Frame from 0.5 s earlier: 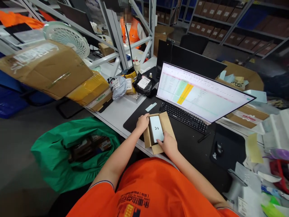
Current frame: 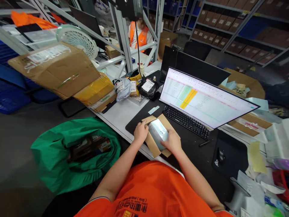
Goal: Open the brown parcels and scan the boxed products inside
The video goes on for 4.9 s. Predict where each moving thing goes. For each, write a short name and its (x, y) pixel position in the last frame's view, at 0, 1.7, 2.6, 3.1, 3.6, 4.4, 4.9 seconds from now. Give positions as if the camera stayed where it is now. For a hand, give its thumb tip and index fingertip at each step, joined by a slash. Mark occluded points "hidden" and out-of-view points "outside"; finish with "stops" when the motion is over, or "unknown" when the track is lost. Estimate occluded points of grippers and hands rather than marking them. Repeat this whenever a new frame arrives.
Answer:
small brown cardboard box: (156, 136) (146, 122) stops
pale blue product box: (159, 133) (182, 143) (174, 146) (178, 148) (182, 150) stops
grey barcode scanner: (238, 193) (230, 168) (230, 177) (238, 184) stops
black computer mouse: (221, 155) (221, 155) (221, 155) (221, 155) (223, 152) (225, 153) (229, 152)
left hand: (146, 126)/(146, 120) (177, 152)/(170, 140) (167, 157)/(167, 143) (171, 156)/(171, 142) (178, 157)/(176, 140) (177, 155)/(175, 140) (179, 154)/(176, 140)
right hand: (163, 141)/(168, 132) (220, 168)/(221, 169) (223, 174)/(224, 176) (230, 178)/(246, 178) (220, 151)/(229, 150) (221, 153)/(225, 150) (204, 139)/(204, 133)

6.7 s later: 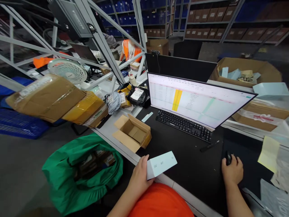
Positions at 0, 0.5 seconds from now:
left hand: (149, 177)/(149, 156) (144, 184)/(146, 164)

